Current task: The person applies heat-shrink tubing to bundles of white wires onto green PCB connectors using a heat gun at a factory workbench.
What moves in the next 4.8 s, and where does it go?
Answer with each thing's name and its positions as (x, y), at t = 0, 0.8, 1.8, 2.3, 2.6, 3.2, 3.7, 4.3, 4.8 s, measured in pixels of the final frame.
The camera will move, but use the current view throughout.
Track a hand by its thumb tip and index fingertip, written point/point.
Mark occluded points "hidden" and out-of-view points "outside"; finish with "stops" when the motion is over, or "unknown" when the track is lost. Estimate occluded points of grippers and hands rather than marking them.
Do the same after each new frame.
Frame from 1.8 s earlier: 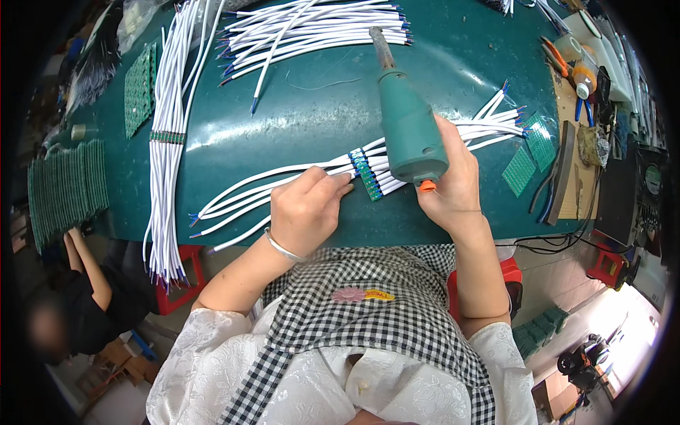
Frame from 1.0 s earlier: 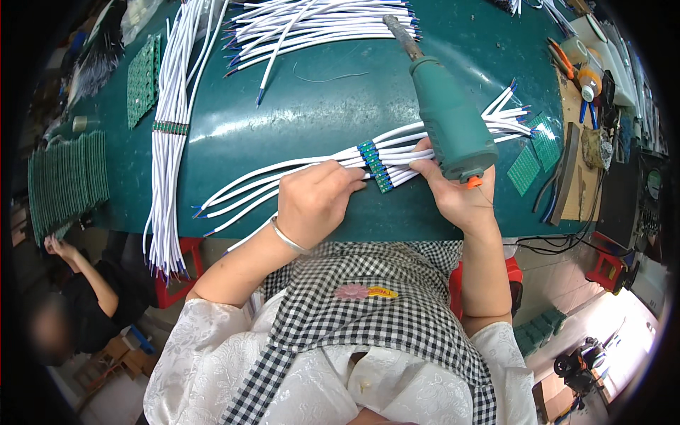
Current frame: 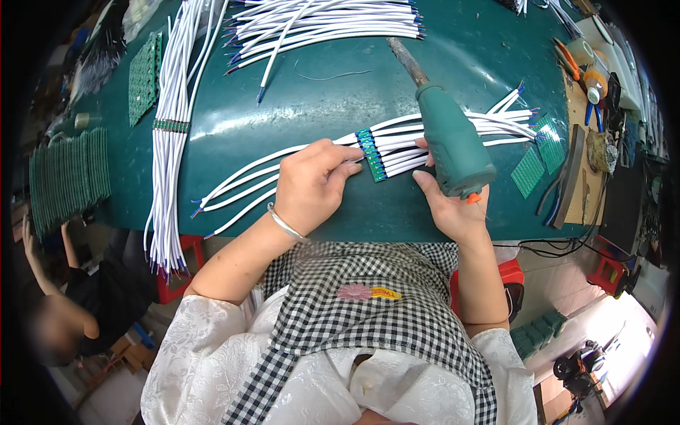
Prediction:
green soldering gun: (450, 136) (484, 219) (478, 218) (519, 206) (509, 165) (438, 102) (432, 114) (427, 113) (448, 108)
white wire with blue tips: (262, 199) (263, 193) (269, 188) (268, 190) (268, 193) (287, 196) (274, 181) stops
white wire with blue tips: (280, 37) (280, 37) (280, 37) (280, 37) (280, 37) (280, 37) (292, 24) (266, 33) (254, 236)
left hand: (353, 165)/(360, 150) (355, 167)/(362, 153) (355, 162)/(365, 150) (356, 161)/(363, 149) (356, 161)/(363, 152) (331, 145)/(327, 132) outside outside (349, 194)/(354, 181)
right hand: (417, 172)/(429, 138) (449, 260)/(466, 213) (444, 262)/(456, 237) (462, 247)/(489, 194) (449, 212)/(472, 168) (425, 144)/(450, 100) (430, 151)/(449, 108) (429, 156)/(445, 110) (440, 156)/(456, 105)

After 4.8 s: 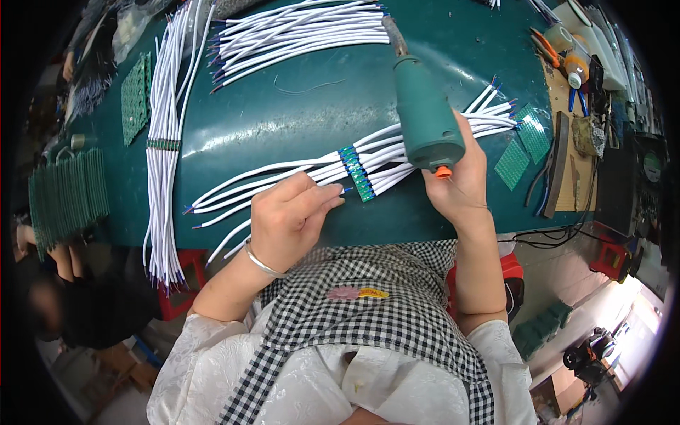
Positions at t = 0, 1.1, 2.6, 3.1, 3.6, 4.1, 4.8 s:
green soldering gun: (424, 109) (422, 114) (480, 155) (477, 172) (476, 234) (470, 233) (466, 234)
white wire with blue tips: (242, 244) (256, 224) (258, 221) (260, 220) (262, 215) stops
left hand: (333, 201)/(336, 188) (339, 186)/(338, 178) (343, 176)/(342, 168) (343, 175)/(340, 170) (345, 178)/(341, 174) stops
right hand: (421, 157)/(431, 106) (417, 158)/(432, 109) (428, 194)/(442, 168) (423, 214)/(440, 166) (444, 277)/(450, 228) (439, 269)/(444, 254) (436, 268)/(441, 256)

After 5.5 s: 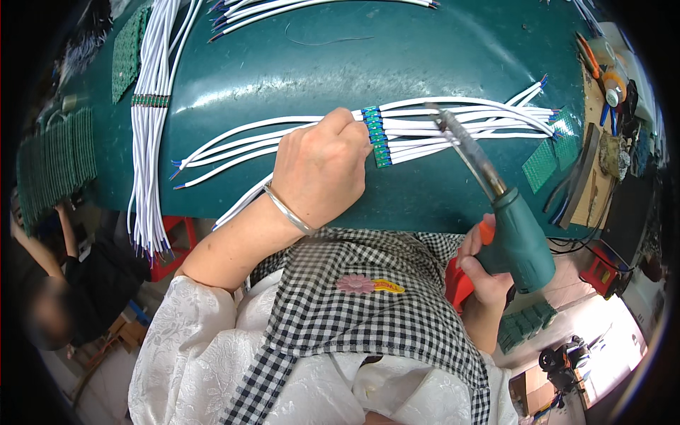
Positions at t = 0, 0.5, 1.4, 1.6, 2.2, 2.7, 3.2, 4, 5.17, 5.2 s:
green soldering gun: (517, 228) (467, 103) (457, 102) (471, 109) (489, 98) (488, 95) (488, 97) (490, 96) (517, 161) (517, 164)
white wire with blue tips: (259, 187) (258, 185) (287, 173) (287, 173) hidden hidden hidden hidden hidden hidden
white wire with blue tips: hidden hidden (287, 12) (301, 8) (228, 178) (240, 178) (240, 176) (251, 177) (262, 174) (262, 174)
left hand: (360, 146)/(355, 145) (360, 146)/(354, 147) (387, 2)/outside (404, 4)/outside (339, 172)/(352, 158) (345, 167)/(354, 159) (341, 165)/(352, 156) (350, 161)/(358, 152) (351, 161)/(372, 143) (351, 161)/(372, 145)
right hand: (457, 263)/(486, 206) (435, 144)/(471, 101) (437, 142)/(468, 98) (434, 140)/(472, 106) (441, 133)/(468, 111) (438, 137)/(475, 97) (440, 132)/(461, 114) (434, 138)/(475, 94) (452, 187)/(470, 167) (451, 192)/(469, 172)

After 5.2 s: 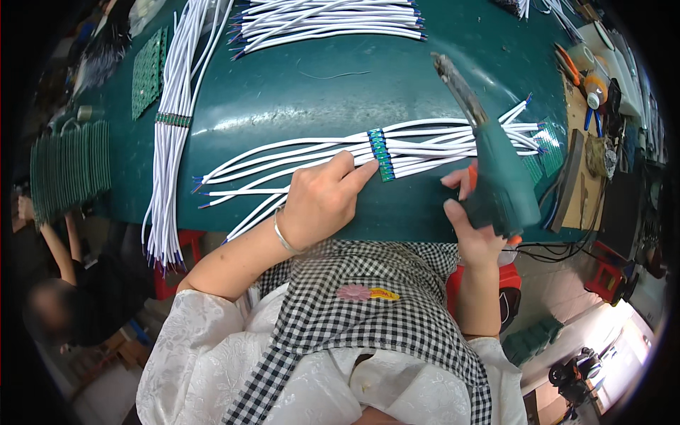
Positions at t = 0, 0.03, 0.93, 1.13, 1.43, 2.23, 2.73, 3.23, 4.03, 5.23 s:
green soldering gun: (499, 170) (501, 172) (495, 223) (490, 226) (491, 181) (457, 146) (419, 137) (455, 122) (464, 127) (491, 226)
white wire with blue tips: (276, 191) (276, 192) (280, 190) (281, 191) (278, 189) (281, 184) (282, 183) stops
left hand: (355, 181)/(373, 165) (355, 181)/(373, 166) (372, 175)/(362, 170) (369, 174)/(362, 169) (369, 173)/(361, 170) (370, 170)/(362, 167) (368, 166)/(358, 166) (369, 167)/(361, 164) stops
right hand: (444, 199)/(459, 180) (444, 203)/(458, 184) (452, 257)/(468, 212) (448, 260)/(466, 218) (440, 216)/(458, 177) (421, 181)/(435, 153) (428, 169)/(438, 126) (421, 161)/(434, 140) (414, 170)/(442, 129) (462, 272)/(471, 238)

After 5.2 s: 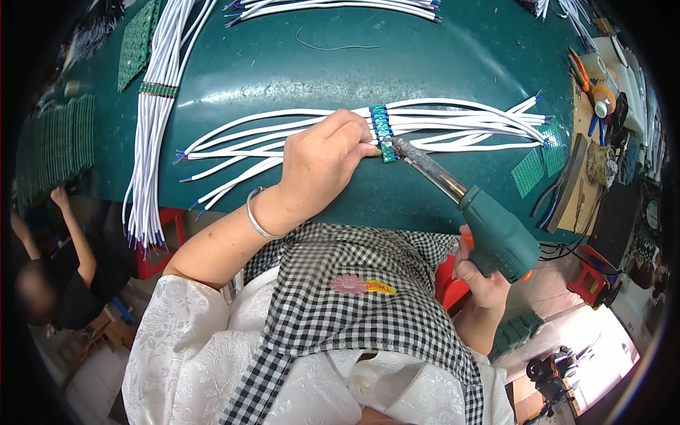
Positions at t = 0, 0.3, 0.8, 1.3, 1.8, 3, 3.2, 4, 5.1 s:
green soldering gun: (491, 221) (488, 219) (492, 220) (502, 221) (492, 221) (509, 224) (507, 223) (525, 216) (568, 173)
right hand: (457, 266)/(468, 231) (455, 262)/(465, 230) (456, 262)/(466, 231) (464, 267)/(476, 219) (458, 268)/(472, 224) (471, 268)/(483, 216) (467, 271)/(478, 219) (473, 254)/(494, 201) (523, 200)/(548, 187)

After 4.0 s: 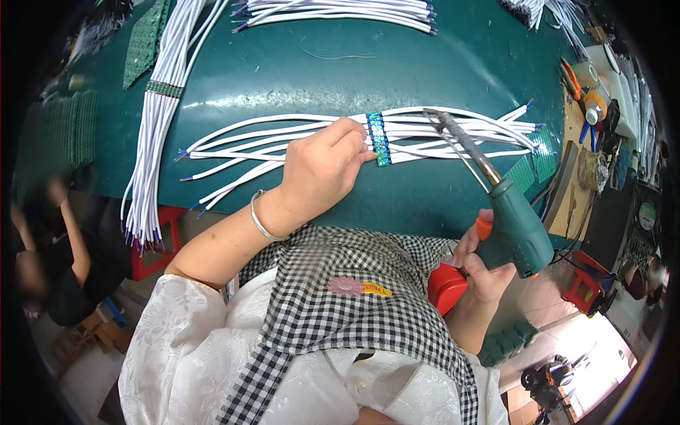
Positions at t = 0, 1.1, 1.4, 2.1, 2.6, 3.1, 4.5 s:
green soldering gun: (514, 218) (557, 176) (548, 197) (526, 191) (533, 163) (406, 115) (420, 117)
white wire with blue tips: (274, 157) (260, 160) hidden hidden hidden hidden hidden
white wire with blue tips: hidden hidden hidden (320, 20) (315, 22) (241, 180) (253, 165)
left hand: (366, 151)/(358, 148) (357, 157)/(353, 153) (354, 151)/(344, 143) (405, 33)/(398, 25) (401, 27)/(397, 23) (341, 183)/(346, 171) (346, 163)/(352, 157)
right hand: (463, 256)/(483, 205) (512, 203)/(537, 190) (491, 221)/(531, 188) (466, 215)/(505, 181) (461, 183)/(499, 159) (408, 163)/(428, 112) (424, 166)/(434, 110)

